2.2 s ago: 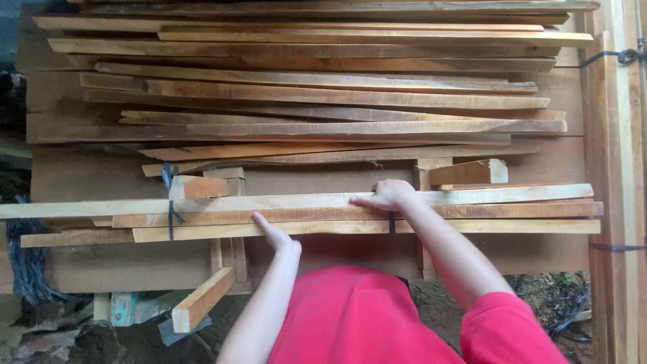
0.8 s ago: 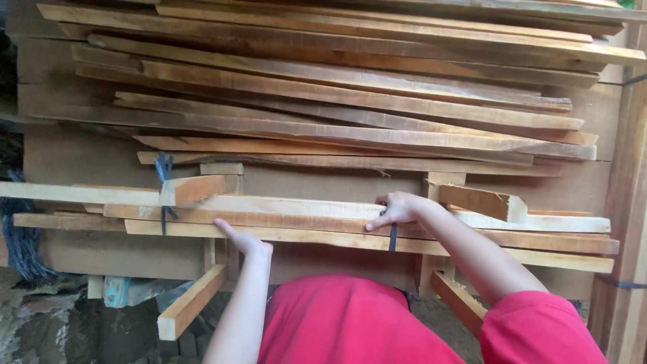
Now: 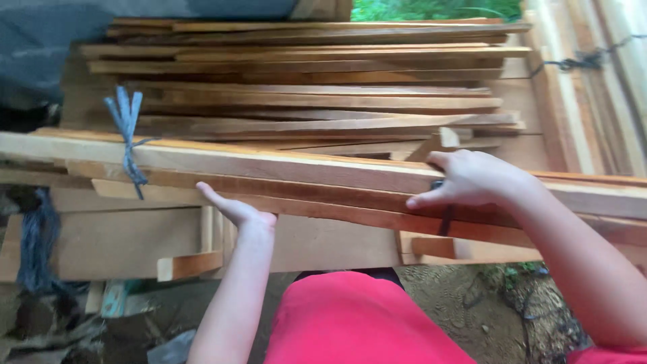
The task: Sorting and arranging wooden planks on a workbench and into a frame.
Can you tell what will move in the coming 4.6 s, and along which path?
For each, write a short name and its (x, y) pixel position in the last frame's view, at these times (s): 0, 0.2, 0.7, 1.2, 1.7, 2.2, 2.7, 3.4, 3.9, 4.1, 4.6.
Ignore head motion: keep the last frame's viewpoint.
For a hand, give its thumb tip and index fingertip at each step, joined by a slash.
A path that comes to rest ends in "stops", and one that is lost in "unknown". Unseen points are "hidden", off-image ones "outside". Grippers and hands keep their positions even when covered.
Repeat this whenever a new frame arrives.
tied bundle of wooden planks: (323, 187) (372, 192) (531, 215) (567, 187) (538, 185) (533, 180) (537, 176) (576, 148) stops
left hand: (193, 173)/(215, 196) (276, 165)/(285, 163) (547, 155)/(502, 169) (610, 117)/(561, 133) (557, 135)/(514, 131) (548, 140)/(518, 137) (533, 139)/(509, 130) (453, 103)/(440, 84) (243, 141)/(234, 131) (220, 144)/(210, 135) (173, 132)/(167, 125)
right hand: (408, 209)/(430, 172) (500, 237)/(518, 196) outside (606, 274)/(600, 281) (581, 260)/(587, 259) (545, 282)/(584, 259) (567, 257)/(596, 249) (523, 189)/(547, 164) (368, 158)/(378, 133) (359, 141)/(364, 124) (365, 119)/(372, 110)

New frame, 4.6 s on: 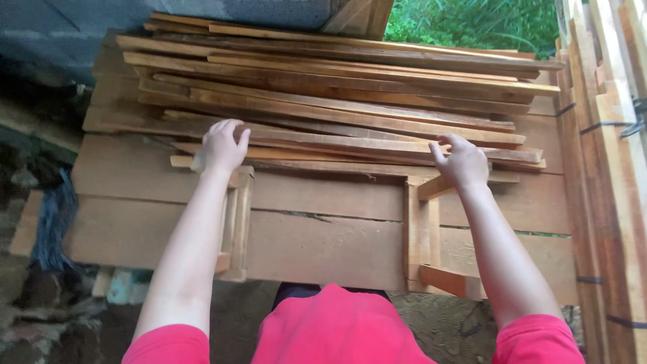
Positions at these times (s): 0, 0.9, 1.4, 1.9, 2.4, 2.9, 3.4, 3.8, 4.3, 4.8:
long grey-brown wooden plank: (313, 140) (313, 140) (314, 136) (320, 148) (322, 172) (327, 190) (324, 204) (321, 216) (318, 242) (320, 242)
left hand: (248, 133)/(243, 125) (238, 139)/(233, 140) (263, 142)/(257, 133) (267, 144)/(267, 132) (246, 177)/(251, 161) (275, 202)/(281, 184) (284, 209)/(288, 193) (295, 220)/(289, 206) (292, 247)/(288, 231) (292, 247)/(290, 233)
right hand: (435, 149)/(441, 141) (429, 154)/(441, 151) (385, 140)/(391, 134) (362, 152)/(366, 139) (387, 196)/(398, 177) (368, 203)/(371, 186) (354, 211)/(359, 191) (341, 223)/(354, 214) (341, 254)/(352, 238) (346, 250)/(352, 239)

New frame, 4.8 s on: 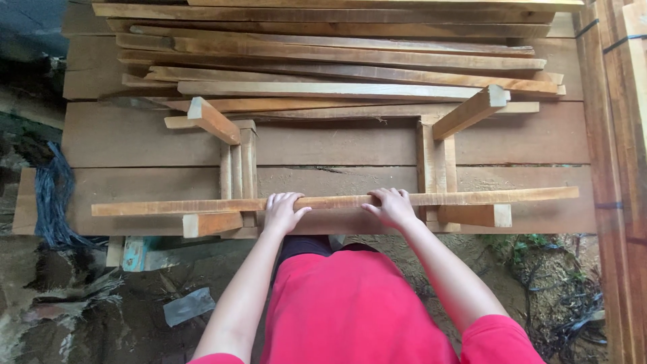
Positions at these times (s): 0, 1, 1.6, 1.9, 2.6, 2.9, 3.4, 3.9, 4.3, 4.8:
tan wooden plank with jagged end: (359, 56) (359, 56) (359, 56) (359, 56) (351, 57) (361, 57) (359, 94) (357, 130) (348, 147) (349, 171)
left hand: (307, 210)/(302, 196) (311, 217)/(307, 203) (314, 214)/(304, 206) (318, 211)/(301, 212) (294, 84)/(291, 65) (277, 89)/(277, 69) (286, 116)/(281, 119) (292, 152)/(290, 136) (299, 165)/(300, 151) (313, 203)/(302, 170)
right hand: (365, 207)/(369, 196) (358, 216)/(365, 201) (350, 210)/(364, 208) (355, 190)/(362, 190) (369, 75)/(375, 57) (370, 81)/(374, 60) (384, 106)/(389, 102) (370, 143)/(370, 123) (365, 159)/(365, 144) (354, 184)/(365, 171)

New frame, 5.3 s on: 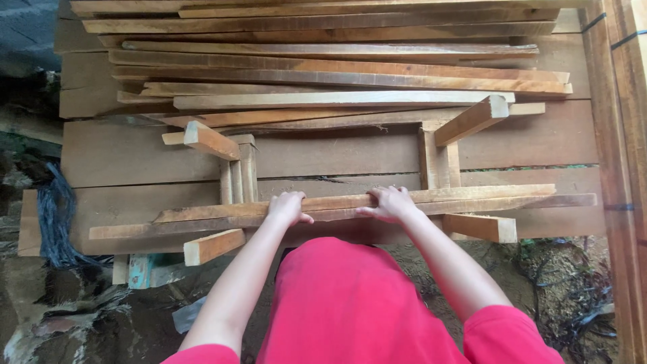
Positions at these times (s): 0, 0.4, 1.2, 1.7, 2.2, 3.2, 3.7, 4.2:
right hand: (357, 210)/(368, 197) (346, 213)/(360, 202) (341, 206)/(349, 197) (338, 208)/(355, 203) (338, 206)/(354, 202) (339, 204)/(347, 189) (339, 205)/(357, 201) (337, 212)/(357, 202)

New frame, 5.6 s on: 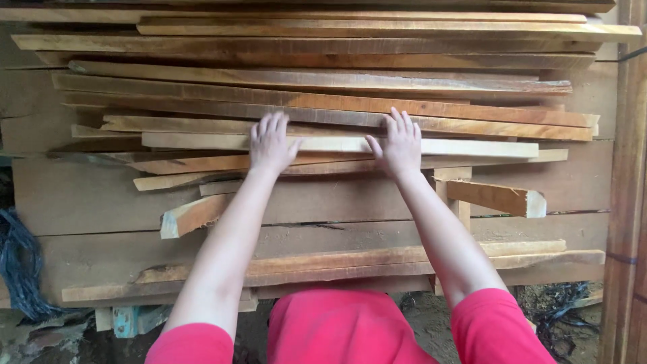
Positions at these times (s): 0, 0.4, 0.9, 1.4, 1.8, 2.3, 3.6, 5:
dark brown and orange wooden plank: (329, 116) (334, 128) (335, 173) (347, 295) (343, 216) (342, 228) (346, 245) (345, 258)
left hand: (298, 141)/(287, 118) (296, 137)/(286, 109) (296, 175)/(288, 161) (302, 279)/(299, 253) (308, 216)/(308, 200) (321, 221)/(308, 209) (317, 268)/(311, 216) (323, 261)/(308, 238)
right hand: (366, 138)/(385, 117) (375, 137)/(387, 125) (392, 178)/(402, 161) (404, 266)/(413, 235) (376, 210)/(378, 192) (365, 218)/(375, 213) (343, 240)/(351, 222) (339, 250)/(359, 242)

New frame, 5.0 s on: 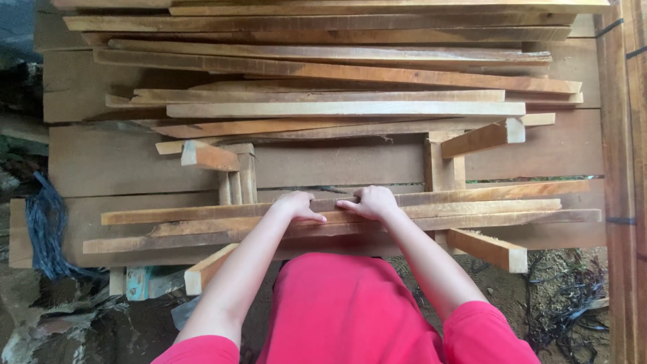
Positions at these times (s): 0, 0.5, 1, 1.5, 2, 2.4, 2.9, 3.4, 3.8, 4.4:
pale streaked wooden plank: (330, 53) (330, 53) (322, 65) (330, 79) (341, 153) (350, 156) (344, 169) (346, 177) (342, 180) (341, 182)
left hand: (325, 222)/(311, 207) (336, 180)/(315, 183) (294, 87)/(282, 63) (284, 93)/(278, 80) (275, 173)/(273, 156) (297, 171)/(294, 156) (328, 203)/(302, 163) (316, 207)/(301, 176) (327, 240)/(317, 195) (324, 236)/(320, 194)
right hand: (339, 205)/(359, 205) (361, 118)/(364, 116) (359, 82)/(374, 53) (372, 90)/(379, 73) (384, 162)/(392, 141) (370, 165)/(374, 147) (343, 173)/(352, 162) (338, 180)/(350, 174) (339, 184)/(347, 175) (340, 186)/(344, 177)

